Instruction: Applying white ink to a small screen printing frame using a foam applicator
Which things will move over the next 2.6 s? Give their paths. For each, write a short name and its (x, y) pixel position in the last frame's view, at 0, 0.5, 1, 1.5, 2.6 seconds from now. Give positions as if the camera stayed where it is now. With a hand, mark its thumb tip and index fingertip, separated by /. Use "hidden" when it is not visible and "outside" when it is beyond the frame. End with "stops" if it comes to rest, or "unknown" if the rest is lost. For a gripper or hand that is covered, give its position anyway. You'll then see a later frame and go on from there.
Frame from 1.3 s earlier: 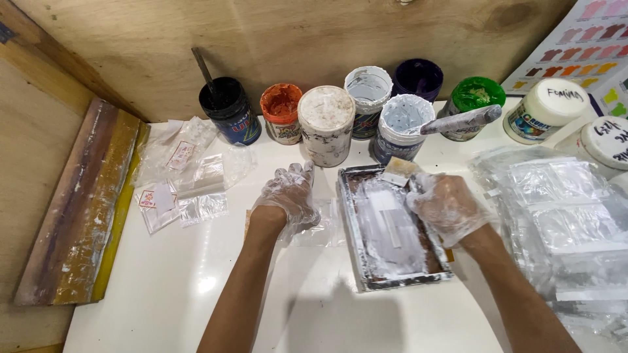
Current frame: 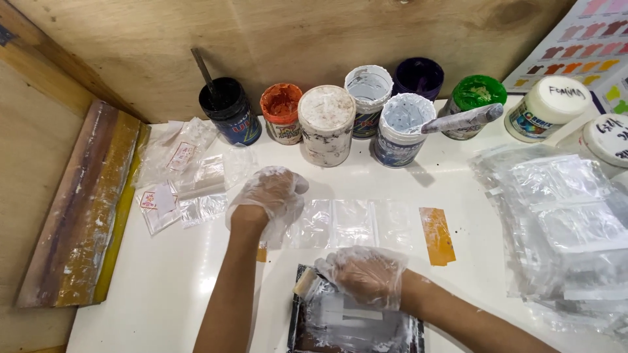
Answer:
strip of clear plastic pouches: (348, 224) (341, 226) (335, 226) (337, 210) (415, 119)
left hand: (291, 204)/(298, 201) (309, 197)/(301, 175) (317, 217)/(311, 190) (318, 203)/(309, 182) (344, 185)/(335, 178)
right hand: (337, 277)/(345, 291) (361, 220)/(354, 222) (374, 167)/(367, 168) (370, 160)/(370, 174) (477, 160)/(383, 124)

